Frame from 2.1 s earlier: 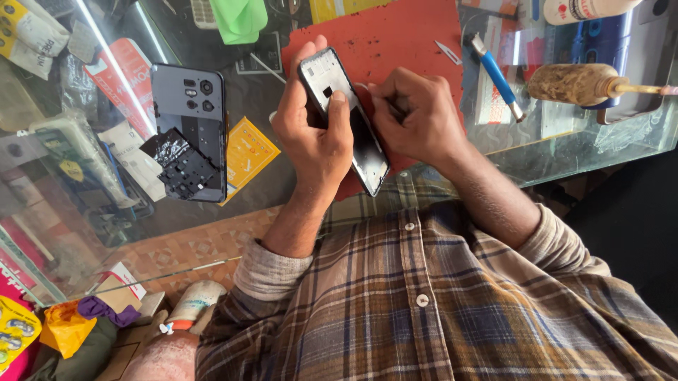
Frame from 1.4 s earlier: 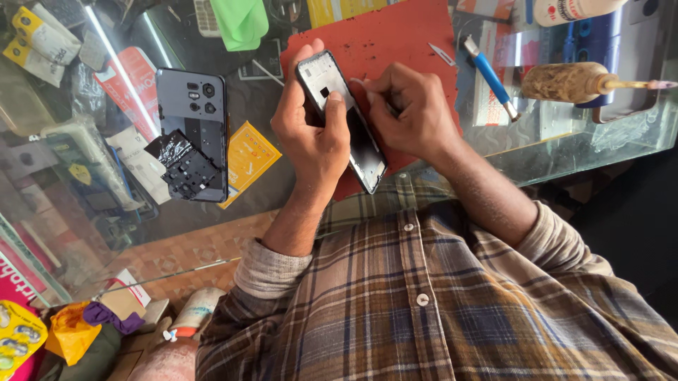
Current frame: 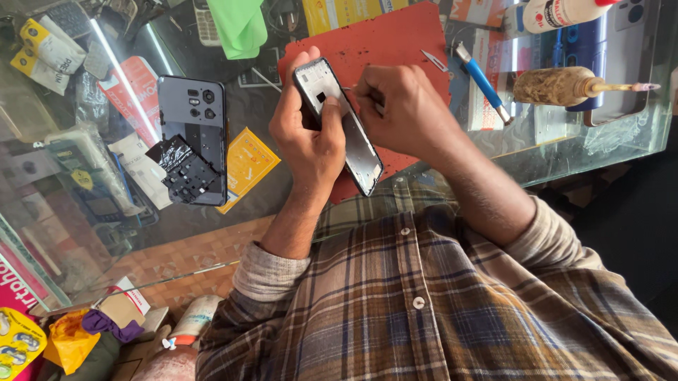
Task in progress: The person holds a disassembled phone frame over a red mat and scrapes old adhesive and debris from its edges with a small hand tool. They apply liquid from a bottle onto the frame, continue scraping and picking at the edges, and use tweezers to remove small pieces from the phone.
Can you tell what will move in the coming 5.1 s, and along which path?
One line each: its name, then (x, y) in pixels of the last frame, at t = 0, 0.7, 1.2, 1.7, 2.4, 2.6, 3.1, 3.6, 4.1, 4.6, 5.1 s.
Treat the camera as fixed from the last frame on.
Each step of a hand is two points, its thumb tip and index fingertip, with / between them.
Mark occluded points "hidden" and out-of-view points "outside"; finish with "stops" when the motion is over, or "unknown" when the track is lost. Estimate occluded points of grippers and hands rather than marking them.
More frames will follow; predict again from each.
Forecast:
metal tweezers: (374, 103) (362, 89) hidden hidden hidden hidden hidden hidden (419, 164) (413, 184) (412, 192)
right hand: (353, 91)/(369, 98) (347, 78)/(351, 75) (343, 81)/(346, 73) (341, 82)/(337, 70) (339, 86)/(336, 68) (343, 82)/(340, 69) (343, 83)/(350, 77) (352, 96)/(365, 95) (401, 160)/(410, 160) (405, 184)/(407, 176) (405, 190)/(399, 176)

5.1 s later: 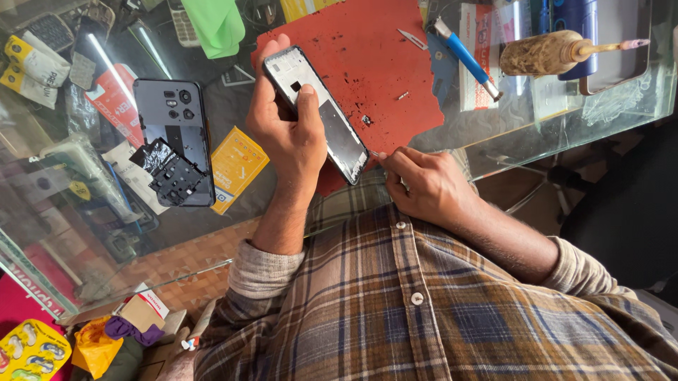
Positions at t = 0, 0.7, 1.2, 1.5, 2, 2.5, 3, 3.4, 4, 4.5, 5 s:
metal tweezers: (400, 179) (388, 168) (390, 165) (387, 158) (394, 138) (402, 118) (397, 120) stops
left hand: (303, 89)/(281, 46) (301, 92)/(277, 48) (300, 91)/(276, 47) (300, 92)/(275, 46) (300, 91)/(273, 45) (323, 114)/(219, 92) (352, 152)/(274, 68) (359, 153)/(275, 68) (359, 150)/(273, 64) (361, 150)/(275, 65) (360, 154)/(291, 72)
right hand: (394, 176)/(386, 163) (384, 164)/(374, 152) (378, 152)/(372, 146) (378, 151)/(375, 146) (395, 170)/(393, 164) (394, 117)/(393, 104) (379, 107)/(387, 107) (378, 106)/(383, 105) (376, 106)/(377, 101) (381, 107)/(378, 99) (380, 107)/(383, 105)

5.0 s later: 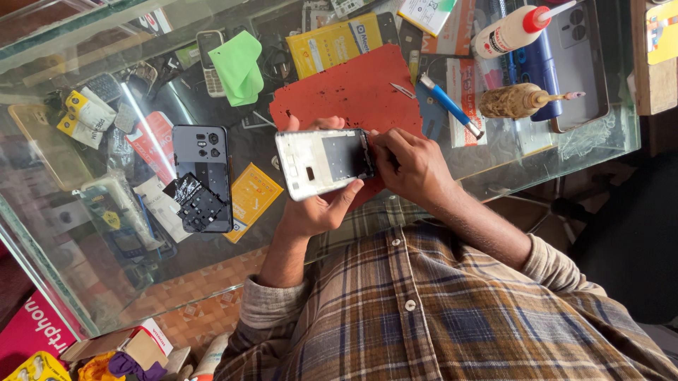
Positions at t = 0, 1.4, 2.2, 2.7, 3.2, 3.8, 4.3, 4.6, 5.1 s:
disassembled phone frame: (323, 161) (332, 177) stops
left hand: (359, 185)/(302, 120) (375, 181)/(336, 143) stops
right hand: (376, 146)/(379, 144) (389, 162)/(380, 148) (386, 149)/(390, 149) (390, 156)/(390, 154) (388, 154)/(392, 155) (379, 149)/(391, 155) (382, 158)/(384, 152) (387, 159)/(385, 153) (382, 154)/(386, 155)

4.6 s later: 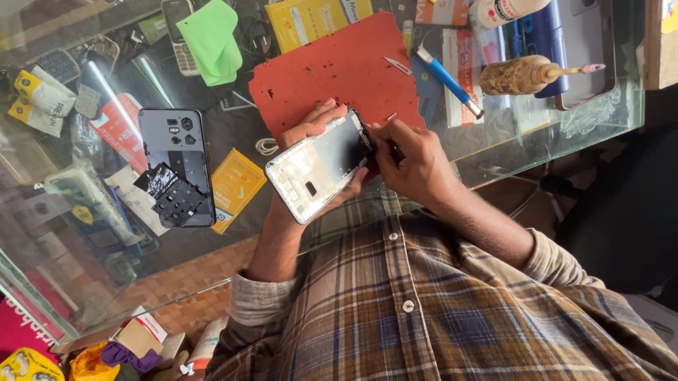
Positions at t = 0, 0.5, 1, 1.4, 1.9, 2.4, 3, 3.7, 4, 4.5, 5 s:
disassembled phone frame: (320, 165) (318, 163) (319, 164) (318, 164) (319, 165) (317, 162) (317, 159) (293, 97) stops
metal tweezers: (393, 148) (388, 146) (385, 147) (395, 144) (393, 146) (383, 140) (385, 144) (382, 123) stops
left hand: (367, 165)/(323, 130) (369, 166)/(323, 128) (371, 165)/(323, 128) (368, 164)/(323, 129) (368, 165)/(323, 129) (370, 167)/(323, 124) (368, 167)/(325, 121) (340, 140)/(315, 76) (333, 144)/(317, 82) (333, 144)/(316, 82) (332, 144)/(311, 72)
right hand: (381, 142)/(379, 135) (376, 137)/(381, 138) (375, 138)/(376, 134) (381, 140)/(381, 134) (381, 140)/(378, 131) (374, 136)/(372, 126) (370, 133)/(372, 127) (369, 118)/(371, 118) (369, 117)/(377, 120) (369, 118)/(371, 115) (364, 115)/(360, 109)

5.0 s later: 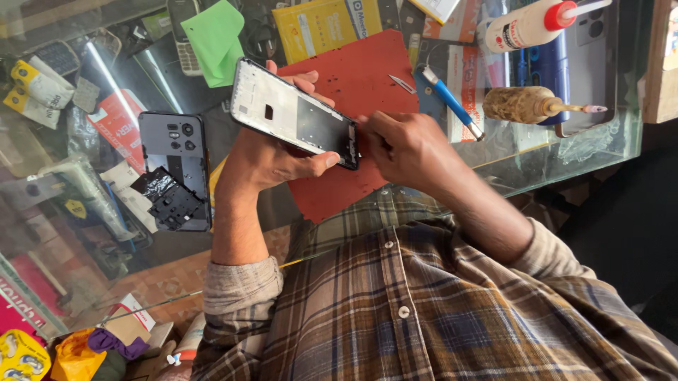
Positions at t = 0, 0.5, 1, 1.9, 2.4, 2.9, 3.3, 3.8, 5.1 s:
disassembled phone frame: (295, 113) (294, 115) (305, 138) (317, 176) (317, 178) (298, 155) (290, 137) (301, 126) (296, 124)
metal tweezers: (383, 143) (385, 146) (386, 150) (384, 164) (383, 171) (379, 154) (373, 145) (387, 175) (329, 99)
left hand: (333, 160)/(317, 89) (334, 160)/(307, 80) (348, 172)/(332, 120) (363, 188)/(323, 142) (368, 190)/(324, 141) (346, 178)/(311, 119) (325, 180)/(301, 106) (314, 137)/(253, 75) (302, 133)/(247, 60)
right hand: (367, 133)/(363, 127) (361, 130)/(352, 119) (374, 140)/(376, 139) (369, 149)/(372, 145) (374, 158)/(372, 150) (366, 140)/(368, 139) (361, 136)/(359, 130) (379, 176)/(380, 164) (313, 93)/(324, 95)

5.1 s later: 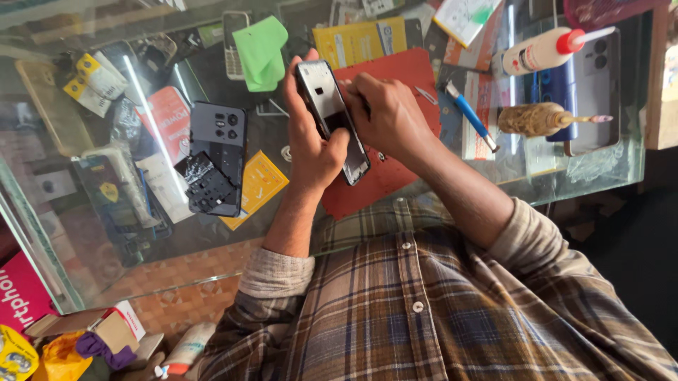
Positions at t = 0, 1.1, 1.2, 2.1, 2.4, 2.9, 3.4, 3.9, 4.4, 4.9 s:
disassembled phone frame: (333, 121) (332, 126) (332, 126) (327, 156) (330, 188) (338, 203) (331, 195) (313, 135) (320, 128) (316, 128)
metal tweezers: (363, 102) (451, 140) (442, 111) (433, 141) stops
blue-handled scraper tool: (471, 116) (471, 116) (471, 116) (418, 177) (406, 194) (381, 197) (376, 183) (370, 169) (375, 164) (351, 129)
left hand: (336, 129)/(298, 60) (339, 132)/(291, 66) (339, 133)/(290, 65) (344, 160)/(278, 129) (344, 184)/(291, 177) (351, 195)/(321, 200) (337, 195)/(324, 162) (323, 133)/(283, 74) (324, 129)/(295, 67) (326, 127)/(297, 68)
right hand: (349, 95)/(359, 98) (443, 141)/(446, 129) (446, 144)/(445, 116) (415, 183)/(411, 156) (403, 196)/(394, 170) (389, 207)/(382, 174) (386, 207)/(380, 175) (383, 185)/(365, 154) (377, 170)/(357, 137) (363, 147)/(343, 112)

